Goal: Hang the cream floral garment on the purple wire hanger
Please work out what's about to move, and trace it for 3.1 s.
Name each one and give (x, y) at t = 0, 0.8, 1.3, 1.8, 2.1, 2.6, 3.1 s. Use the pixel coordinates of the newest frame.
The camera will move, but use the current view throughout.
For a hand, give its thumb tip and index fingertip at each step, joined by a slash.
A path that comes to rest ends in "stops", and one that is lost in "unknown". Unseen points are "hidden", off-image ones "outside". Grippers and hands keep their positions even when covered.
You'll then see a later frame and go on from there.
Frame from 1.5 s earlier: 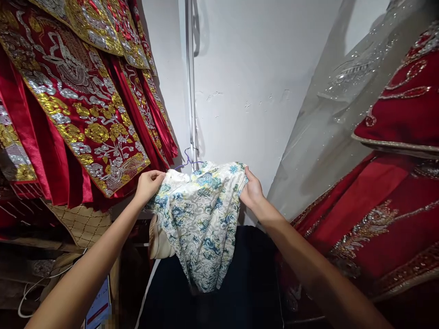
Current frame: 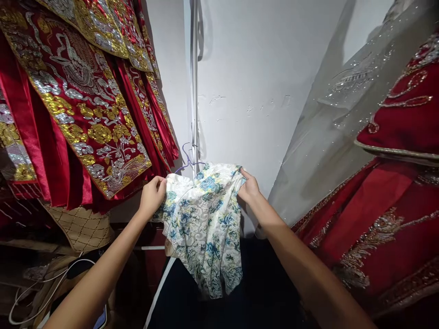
cream floral garment: (204, 224) (200, 230) (176, 273) (205, 223) (202, 232) (182, 226) (184, 229)
purple wire hanger: (192, 166) (174, 176) (182, 226) (205, 171) (197, 184) (196, 185) (192, 185)
left hand: (167, 182)/(167, 187) (157, 187)/(157, 193) unknown
right hand: (239, 168)/(235, 168) (230, 173)/(212, 171) (219, 203)/(213, 198) (249, 173)/(245, 175) (256, 201)/(255, 200) (197, 242)/(197, 259) (197, 250)/(200, 265)

